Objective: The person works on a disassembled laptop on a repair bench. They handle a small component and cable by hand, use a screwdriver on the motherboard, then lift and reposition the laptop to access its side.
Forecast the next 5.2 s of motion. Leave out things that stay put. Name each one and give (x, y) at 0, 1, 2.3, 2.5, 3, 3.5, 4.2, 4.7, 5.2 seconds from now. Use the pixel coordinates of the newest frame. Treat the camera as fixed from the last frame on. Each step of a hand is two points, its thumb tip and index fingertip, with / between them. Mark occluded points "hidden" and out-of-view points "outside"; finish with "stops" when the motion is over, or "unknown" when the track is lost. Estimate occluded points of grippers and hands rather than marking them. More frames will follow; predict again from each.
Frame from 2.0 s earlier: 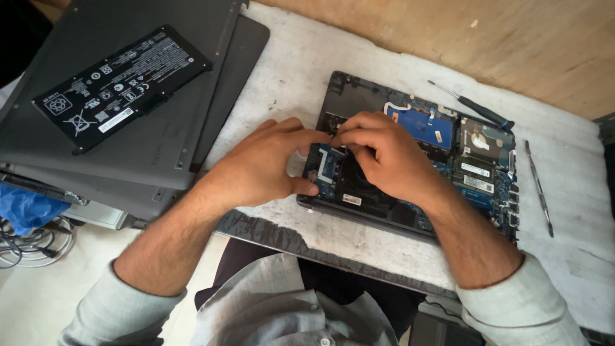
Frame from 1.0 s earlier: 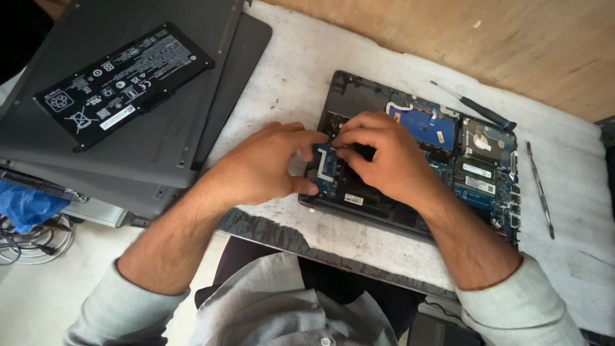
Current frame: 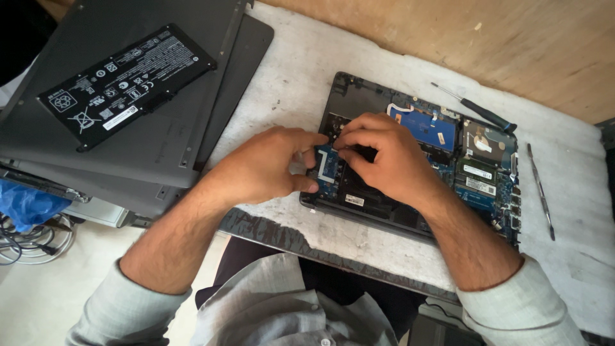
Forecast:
small blue circuit board: (326, 169) (329, 168) (330, 166) (331, 167) (332, 166) (334, 167) (337, 183) (340, 186) (342, 185)
left hand: (315, 192)/(326, 142) (316, 183)/(328, 141) (316, 185)/(329, 149) (318, 187)/(332, 146) (327, 186)/(331, 146) (324, 176)/(335, 144) (306, 195)/(318, 166) (318, 211)/(324, 188) (319, 208)/(324, 188)
right hand: (343, 156)/(337, 148) (332, 181)/(339, 150) (335, 183)/(342, 151) (336, 183)/(343, 151) (338, 181)/(343, 150) (342, 182)/(344, 155) (351, 196)/(348, 164) (356, 195)/(353, 166) (357, 195)/(354, 167)

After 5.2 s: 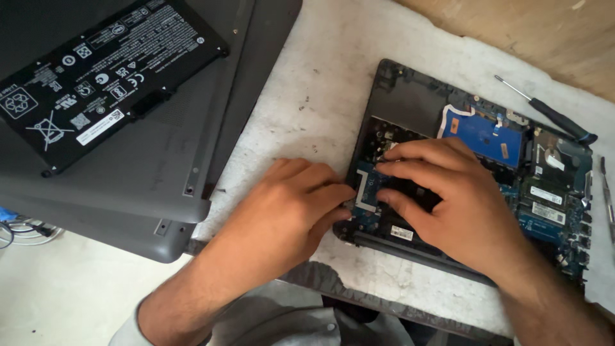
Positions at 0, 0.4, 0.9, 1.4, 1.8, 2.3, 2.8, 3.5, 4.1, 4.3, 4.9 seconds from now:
small blue circuit board: (368, 192) (369, 193) (378, 191) (392, 188) (394, 188) (385, 191) (379, 190) (378, 186) (355, 158) stops
left hand: (341, 220)/(349, 197) (345, 218)/(352, 198) (355, 217)/(361, 194) (369, 216)/(370, 200) (372, 217)/(373, 199) (361, 215)/(365, 197) (355, 216)/(359, 194) (358, 212)/(360, 193) (336, 191)/(333, 163) stops
right hand: (382, 202)/(381, 169) (384, 201)/(383, 168) (392, 198)/(392, 167) (407, 197)/(409, 165) (408, 197)/(410, 164) (401, 197)/(404, 167) (391, 197)/(394, 165) (403, 183)/(394, 161) (385, 231)/(385, 218) (383, 229)/(383, 216) (381, 215)/(388, 201)

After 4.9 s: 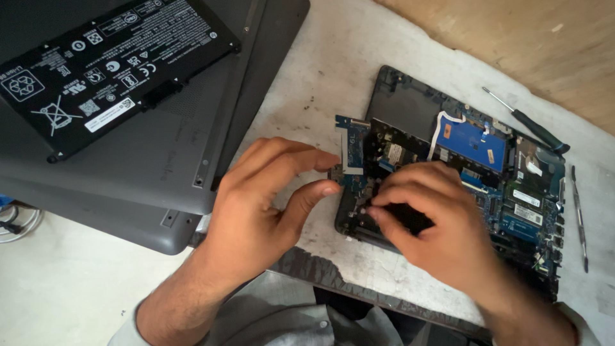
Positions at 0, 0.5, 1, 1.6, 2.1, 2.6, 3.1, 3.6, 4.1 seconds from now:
small blue circuit board: (353, 158) (349, 158) (343, 157) (342, 158) (339, 157) (337, 157) (333, 156) (331, 156) (326, 156)
left hand: (335, 191)/(332, 164) (333, 187)/(329, 159) (325, 186)/(321, 159) (324, 187)/(320, 160) (322, 184)/(315, 159) (321, 188)/(314, 161) (317, 185)/(311, 162) (312, 185)/(306, 161) (309, 181)/(301, 157)
right hand: (373, 215)/(381, 201) (370, 217)/(363, 205) (359, 217)/(359, 209) (365, 225)/(366, 214) (369, 225)/(357, 219) (367, 223)/(362, 219) (370, 225)/(357, 217) (365, 226)/(353, 217) (365, 227)/(349, 221)

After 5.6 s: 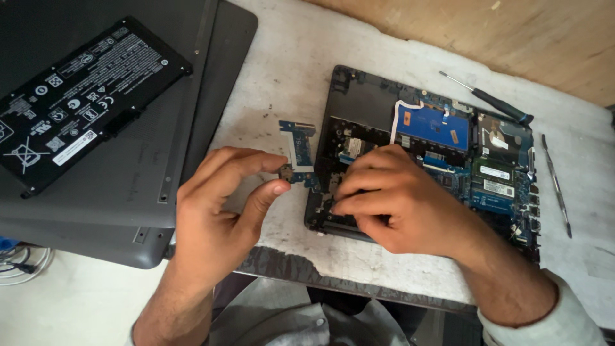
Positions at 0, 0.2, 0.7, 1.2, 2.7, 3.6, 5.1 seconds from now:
small blue circuit board: (301, 157) (301, 156) (298, 157) (305, 159) (332, 180) stops
left hand: (289, 184)/(278, 163) (289, 184)/(280, 163) (286, 183)/(277, 161) (291, 189)/(282, 167) (310, 204)/(311, 187) stops
right hand: (356, 217)/(340, 215) (356, 215)/(339, 214) (350, 217)/(337, 217) (359, 191)/(346, 190) (347, 171)/(336, 150) (348, 170)/(338, 149) (346, 176)/(334, 153)

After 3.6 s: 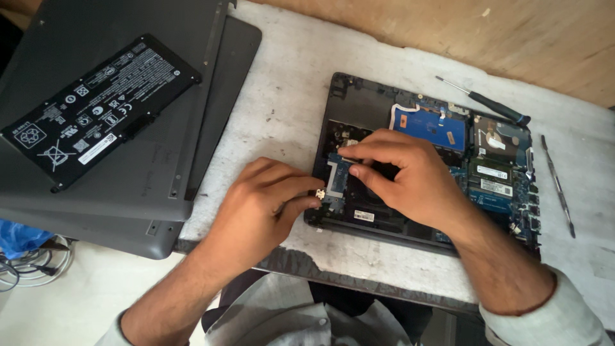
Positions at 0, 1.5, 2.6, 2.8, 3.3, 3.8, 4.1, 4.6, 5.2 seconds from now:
right hand: (351, 173)/(341, 153) (350, 179)/(337, 157) (354, 159)/(337, 152) (346, 160)/(338, 154) (345, 162)/(339, 152) (345, 162)/(338, 153) (345, 163)/(338, 152) (344, 167)/(339, 154) (342, 173)/(337, 155)

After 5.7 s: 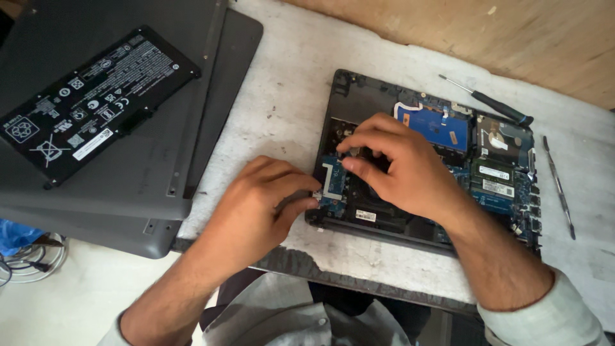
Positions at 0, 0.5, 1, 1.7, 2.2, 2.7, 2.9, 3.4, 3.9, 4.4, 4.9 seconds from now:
left hand: (311, 206)/(314, 188) (311, 207)/(314, 189) (311, 208)/(312, 188) (312, 209)/(315, 187) (317, 207)/(318, 189) (317, 210)/(327, 200) (304, 216)/(330, 204) (302, 211)/(333, 202) (295, 214)/(330, 204) (298, 219)/(334, 200) (292, 241)/(327, 214)
right hand: (344, 166)/(341, 151) (350, 150)/(341, 143) (357, 164)/(344, 160) (344, 188)/(345, 163) (345, 187)/(346, 163) (344, 199)/(346, 163) (343, 199)/(345, 163) (345, 206)/(347, 164) (346, 200)/(348, 164) (347, 206)/(347, 164) (344, 221)/(347, 174)

